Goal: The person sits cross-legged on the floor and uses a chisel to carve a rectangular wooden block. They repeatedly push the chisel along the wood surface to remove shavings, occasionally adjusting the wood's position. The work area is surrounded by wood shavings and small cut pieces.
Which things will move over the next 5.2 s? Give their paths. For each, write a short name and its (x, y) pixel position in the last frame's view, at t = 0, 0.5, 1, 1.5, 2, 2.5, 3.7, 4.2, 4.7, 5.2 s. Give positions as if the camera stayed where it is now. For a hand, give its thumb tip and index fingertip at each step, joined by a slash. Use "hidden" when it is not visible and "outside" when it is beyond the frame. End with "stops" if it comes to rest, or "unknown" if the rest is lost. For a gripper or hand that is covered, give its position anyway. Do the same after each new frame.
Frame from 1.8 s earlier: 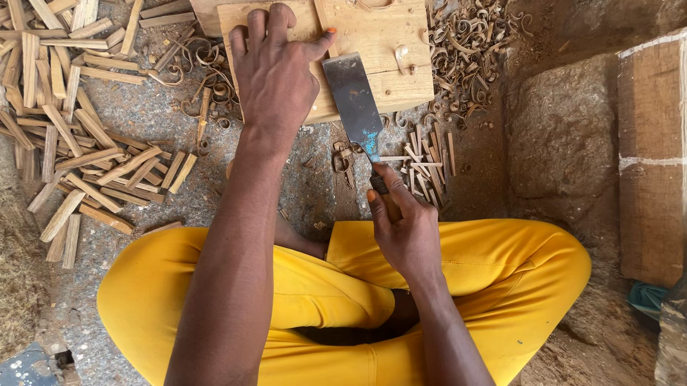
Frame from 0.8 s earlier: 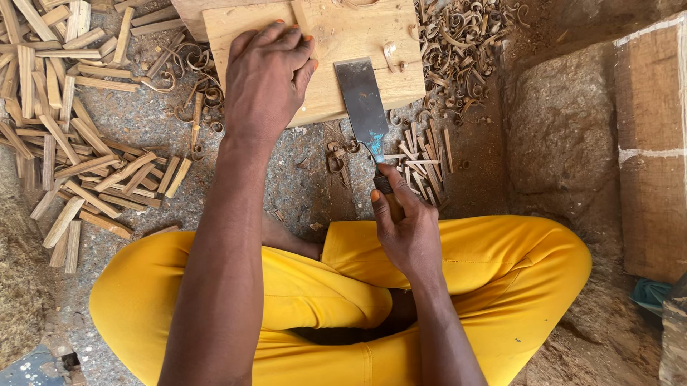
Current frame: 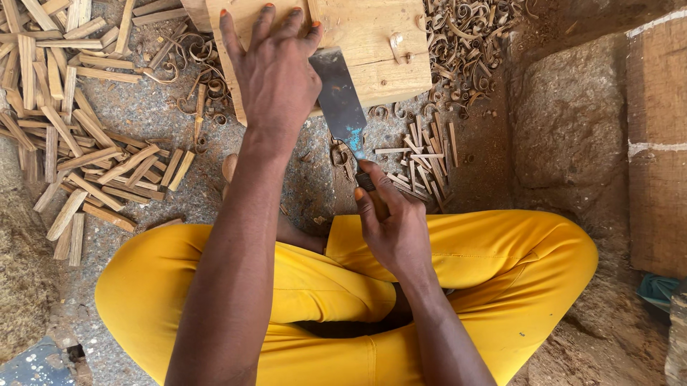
wide-blade chisel with wooden handle: (353, 135) (351, 134) (351, 133) (347, 132) (320, 81) (377, 104) (356, 131) (350, 127) (334, 88) (384, 100)
left hand: (302, 62)/(316, 36) (305, 56)/(316, 35) (302, 53)/(316, 36) (354, 88)/(383, 73) (368, 73)/(404, 75) (285, 13)/outside (294, 45)/(315, 27) (324, 99)/(325, 78) (329, 79)/(327, 43) (289, 52)/(303, 29)
right hand: (360, 194)/(366, 163) (357, 192)/(365, 162) (356, 190)/(363, 162) (350, 184)/(355, 156) (324, 138)/(329, 107) (369, 177)/(387, 130) (358, 189)/(365, 159) (355, 189)/(361, 157) (338, 147)/(343, 115) (376, 166)/(384, 137)

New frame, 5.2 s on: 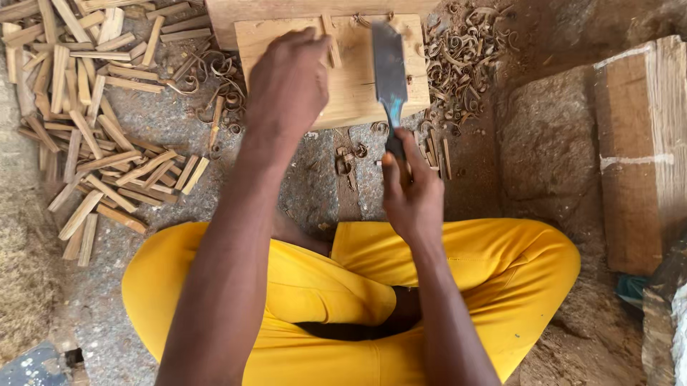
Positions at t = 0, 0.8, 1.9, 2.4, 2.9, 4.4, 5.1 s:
wide-blade chisel with wooden handle: (394, 105) (380, 139) (363, 136) (361, 137) (361, 136) (377, 138) (377, 137)
left hand: (312, 62)/(324, 44) (324, 69)/(328, 59) (318, 75)/(331, 52) (318, 75)/(330, 50) (318, 73)/(333, 48) (316, 64)/(321, 36) (304, 59)/(333, 40)
right hand: (386, 163)/(393, 138) (378, 190)/(387, 162) (366, 189)/(371, 161) (365, 191)/(371, 163) (366, 187)/(368, 159) (381, 189)/(387, 164) (378, 187)/(385, 161)

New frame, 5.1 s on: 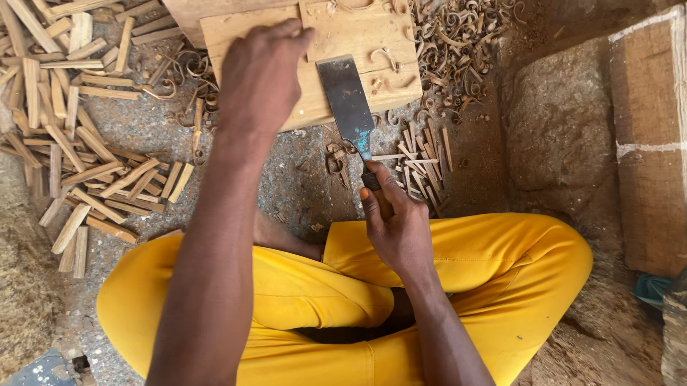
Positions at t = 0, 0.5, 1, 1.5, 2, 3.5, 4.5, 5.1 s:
wide-blade chisel with wooden handle: (361, 137) (351, 135) (343, 123) (326, 81) (360, 143) (349, 90) (370, 136) (365, 141)
left hand: (276, 53)/(308, 30) (286, 65)/(306, 45) (308, 93)/(318, 63) (313, 69)/(319, 35) (291, 44)/(298, 32) (293, 51)/(300, 22) (309, 62)/(304, 50) (301, 61)/(312, 48)
right hand: (364, 192)/(371, 163) (356, 194)/(362, 163) (349, 179)/(351, 149) (329, 133)/(337, 103) (364, 195)/(371, 168) (348, 149)/(358, 120) (367, 193)/(379, 159) (364, 196)/(374, 166)

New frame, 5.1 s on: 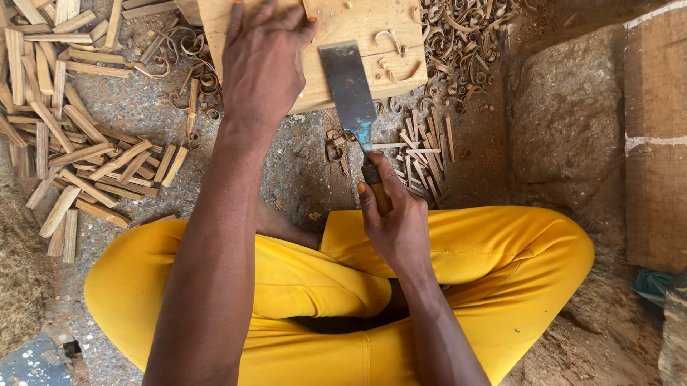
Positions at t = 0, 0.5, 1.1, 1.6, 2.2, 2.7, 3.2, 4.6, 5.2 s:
wide-blade chisel with wooden handle: (363, 129) (346, 129) (344, 128) (344, 127) (344, 128) (351, 124) (352, 123) (359, 127) (362, 126)
small rectangular wooden stick: (309, 11) (310, 14) (309, 14) hidden hidden hidden hidden (280, 17) (300, 11)

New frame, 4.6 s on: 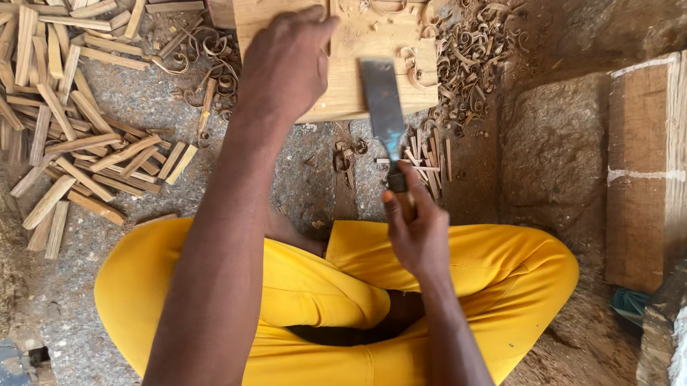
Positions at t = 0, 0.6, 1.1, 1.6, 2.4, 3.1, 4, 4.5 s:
wide-blade chisel with wooden handle: (391, 136) (393, 135) (390, 135) (382, 133) (380, 131) (356, 85) (390, 142) (386, 136)
small rectangular wooden stick: (327, 30) (342, 27) (343, 28) (342, 27) hidden hidden (341, 28) (340, 26)
left hand: (311, 46)/(327, 22) (332, 54)/(342, 37) (328, 52)/(342, 39) (325, 52)/(343, 36) (334, 53)/(348, 37) (350, 83)/(351, 46) (322, 62)/(347, 36) (322, 63)/(347, 37)
right hand: (388, 191)/(403, 160) (390, 190)/(401, 161) (390, 189)/(399, 161) (384, 187)/(393, 160) (384, 183)/(388, 152) (360, 144)/(368, 112) (391, 192)/(400, 163) (388, 190)/(395, 160)

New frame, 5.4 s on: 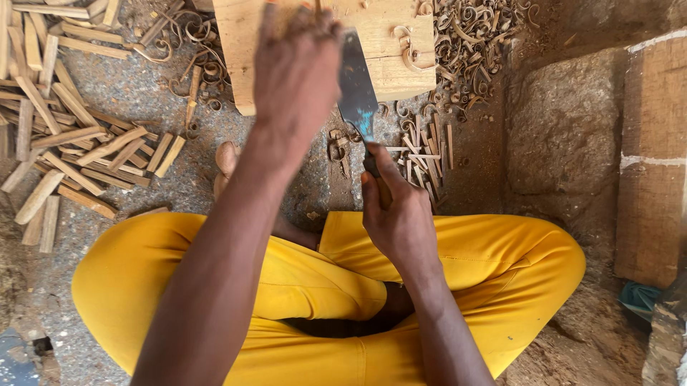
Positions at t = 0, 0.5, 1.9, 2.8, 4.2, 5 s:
wide-blade chisel with wooden handle: (364, 118) (342, 74) (379, 124) (376, 130) (356, 130) (355, 129)
left hand: (322, 56)/(338, 35) (336, 58)/(343, 26) (305, 40)/(322, 16) (311, 39)/(319, 29) (305, 45)/(319, 24) (311, 45)/(319, 24)
right hand: (369, 174)/(372, 143) (347, 135)/(357, 104) (375, 179)/(386, 149) (375, 186)/(383, 156) (361, 188)/(369, 156) (360, 187)/(368, 156)

